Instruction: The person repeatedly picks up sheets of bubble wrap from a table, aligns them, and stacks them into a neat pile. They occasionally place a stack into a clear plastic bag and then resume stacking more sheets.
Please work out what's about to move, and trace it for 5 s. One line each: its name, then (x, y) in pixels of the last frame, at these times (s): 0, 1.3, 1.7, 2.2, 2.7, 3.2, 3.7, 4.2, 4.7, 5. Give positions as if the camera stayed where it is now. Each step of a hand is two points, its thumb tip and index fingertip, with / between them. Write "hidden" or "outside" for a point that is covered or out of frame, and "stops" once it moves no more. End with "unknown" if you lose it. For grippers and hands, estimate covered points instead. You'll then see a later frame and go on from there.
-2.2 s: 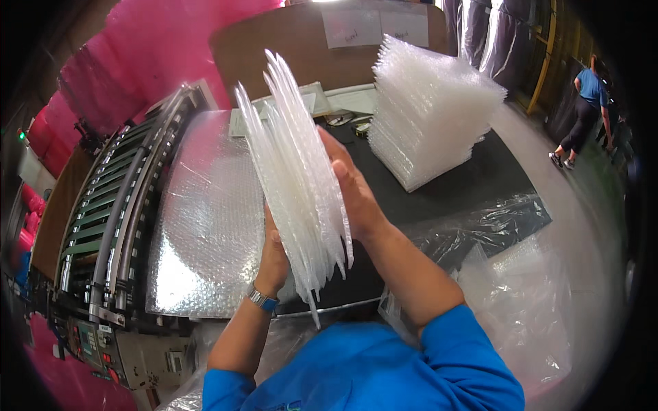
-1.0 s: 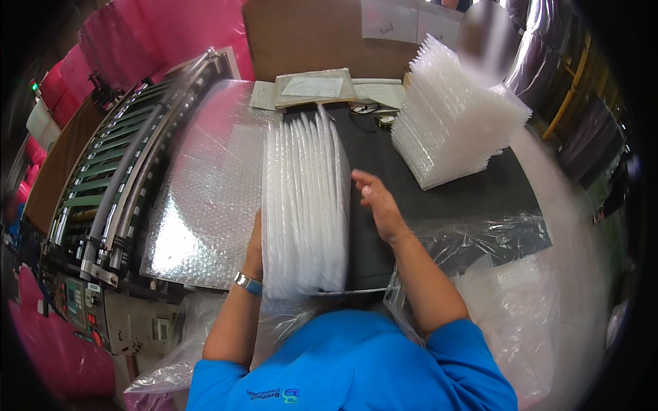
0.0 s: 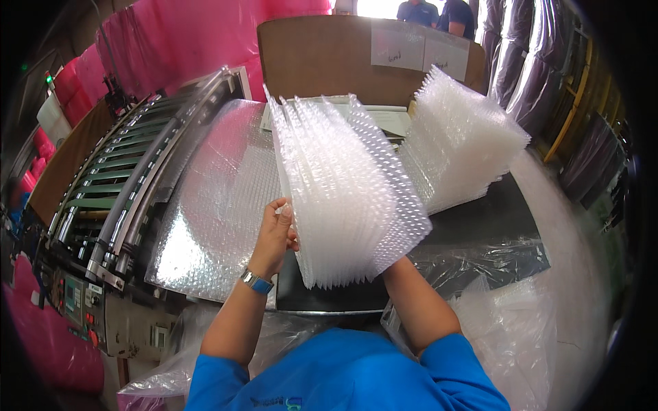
stack of bubble wrap sheets: (341, 190) (339, 222) (345, 210) (323, 196) (348, 181) (322, 207) (331, 253) (330, 253) (339, 265) (338, 267)
left hand: (289, 209)/(287, 201) (302, 233)/(302, 220) (302, 247)/(298, 214) (291, 218)/(303, 211) (315, 237)/(294, 196) (280, 206)/(288, 201) (332, 264)/(324, 234) (280, 209)/(262, 193) (271, 236)/(268, 232) (287, 247)/(275, 248)
right hand: (367, 199)/(344, 197) (365, 209)/(350, 208) (383, 206)/(366, 197) (369, 202)/(354, 215) (400, 200)/(372, 189) (349, 231)/(354, 161) (365, 223)/(359, 221) (355, 229)/(353, 228) (364, 243)/(365, 224) (371, 244)/(369, 231)

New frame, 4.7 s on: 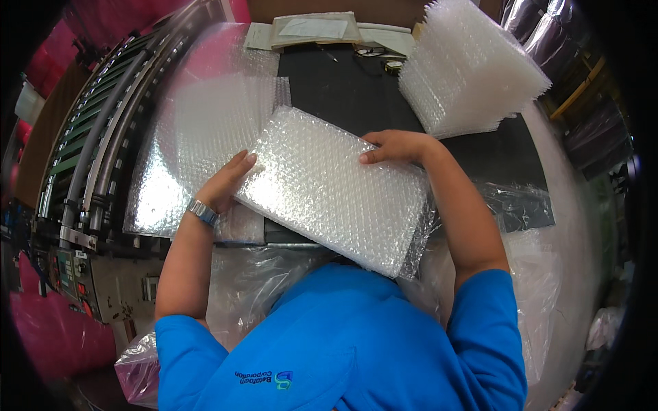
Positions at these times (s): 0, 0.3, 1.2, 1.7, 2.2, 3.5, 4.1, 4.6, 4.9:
stack of bubble wrap sheets: (334, 190) (333, 192) (332, 185) (345, 222) (346, 230) (353, 238) (352, 221) (347, 177) (350, 188)
left hand: (254, 159)/(253, 156) (273, 171)/(261, 173) (280, 256)/(267, 209) (296, 256)/(280, 221) (315, 277)/(285, 250) (320, 277)/(299, 245) (314, 267)/(273, 218) (306, 255)/(275, 200) (305, 257)/(271, 205)
right hand: (362, 164)/(363, 144) (371, 166)/(368, 151) (381, 201)/(330, 114) (386, 249)/(333, 177) (406, 261)/(371, 177) (363, 226)/(354, 208) (391, 190)/(371, 146) (414, 108)/(408, 92) (377, 104)/(367, 81)

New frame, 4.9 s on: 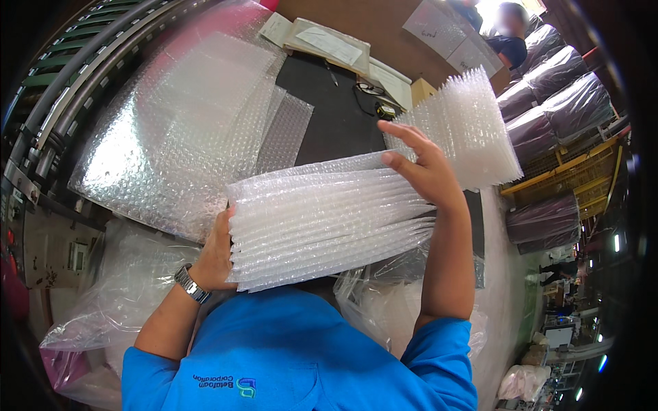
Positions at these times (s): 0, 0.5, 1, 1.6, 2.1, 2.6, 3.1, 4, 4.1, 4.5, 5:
stack of bubble wrap sheets: (329, 221) (328, 216) (320, 218) (318, 216) (282, 160) (304, 188) (309, 191) (313, 190) stops
left hand: (255, 271)/(240, 211) (257, 270)/(236, 208) (254, 270)/(236, 208) (256, 269)/(234, 206) (268, 243)/(204, 190) (282, 258)/(242, 216) (284, 261)/(252, 222) (281, 260)/(241, 217) stops
right hand: (385, 153)/(383, 128) (402, 155)/(402, 150) (351, 196)/(358, 188) (391, 171)/(387, 183) (474, 162)/(462, 173) (361, 162)/(361, 147) (377, 147)/(385, 150) (383, 144)/(380, 136) (380, 143)/(375, 133) (367, 121)/(366, 111) (368, 99)/(364, 102)

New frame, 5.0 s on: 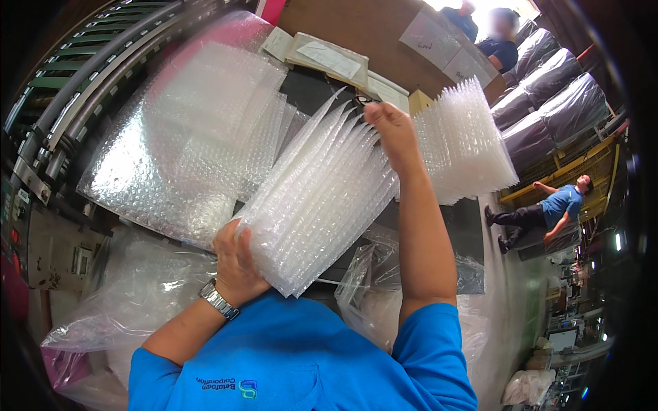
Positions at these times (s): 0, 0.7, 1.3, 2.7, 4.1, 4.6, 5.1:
stack of bubble wrap sheets: (317, 197) (319, 197) (380, 218) (367, 219) (536, 117) (532, 325) (536, 326)
large clear plastic bag: (391, 303) (391, 303) (391, 303) (408, 334) (428, 358) (429, 378) (450, 369)
left hand: (284, 269)/(246, 225) (283, 266)/(240, 220) (268, 261)/(231, 219) (232, 196)/(250, 200) (371, 179)/(362, 203) (435, 293)/(426, 297) (430, 324)/(422, 303)
right hand: (365, 112)/(361, 114) (384, 147)/(385, 151) (335, 180)/(340, 168) (456, 354)/(471, 336) (516, 396)/(519, 392) outside (504, 370)/(507, 365)

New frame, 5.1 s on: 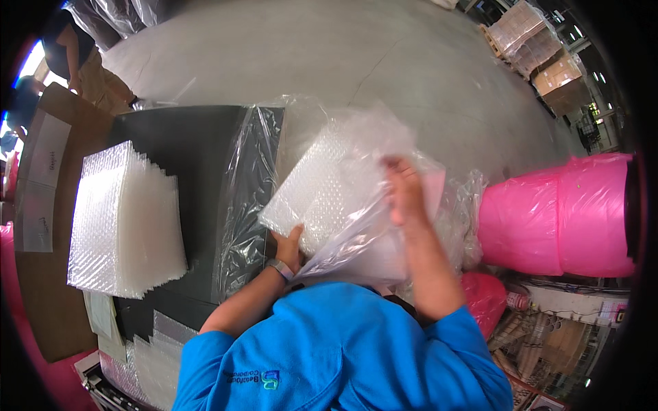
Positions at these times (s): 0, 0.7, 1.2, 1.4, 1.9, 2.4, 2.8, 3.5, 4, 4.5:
stack of bubble wrap sheets: (324, 185) (300, 179) (300, 179) (300, 179) (300, 179) (300, 179) (355, 190) (364, 204) (297, 208) (297, 208)
large clear plastic bag: (360, 206) (379, 206) (336, 194) (341, 196) (356, 192) (331, 166) (357, 191) (346, 203) (348, 203) (343, 201)
left hand: (301, 227)/(280, 217) (286, 287)/(293, 284) (269, 292)/(273, 293) (269, 282)/(273, 281) (229, 286)/(219, 275) (194, 229)/(205, 218) (310, 211)/(308, 193) (330, 269)/(331, 258) (289, 242)/(292, 232) (299, 234)/(300, 228)
right hand: (388, 168)/(382, 160) (480, 184)/(443, 160) (312, 137)/(327, 124) (338, 100)/(344, 98) (405, 52)/(385, 51) (389, 17)/(356, 29) (379, 195)/(404, 147) (381, 180)/(385, 143) (384, 218)/(375, 195) (395, 218)/(390, 194)

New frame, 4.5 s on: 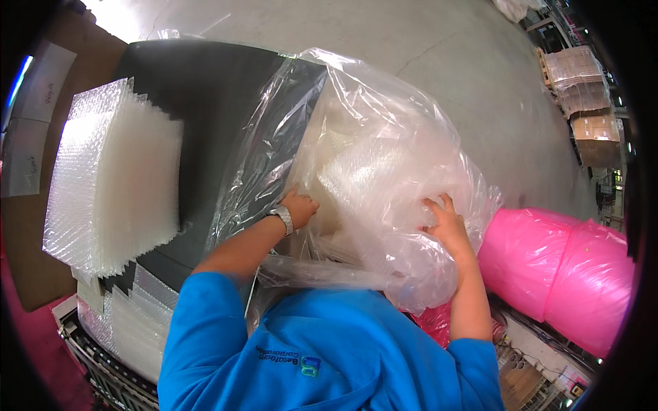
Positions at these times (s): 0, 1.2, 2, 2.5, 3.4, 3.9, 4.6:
large clear plastic bag: (365, 185) (444, 148) (358, 166) (409, 165) (399, 133) (370, 170) (388, 181)
left hand: (311, 211)/(314, 204) (210, 171)/(214, 179) (277, 177)/(279, 174) (265, 125)/(261, 112) (292, 174)/(274, 164) (271, 154)/(274, 156) (236, 167)/(243, 170)

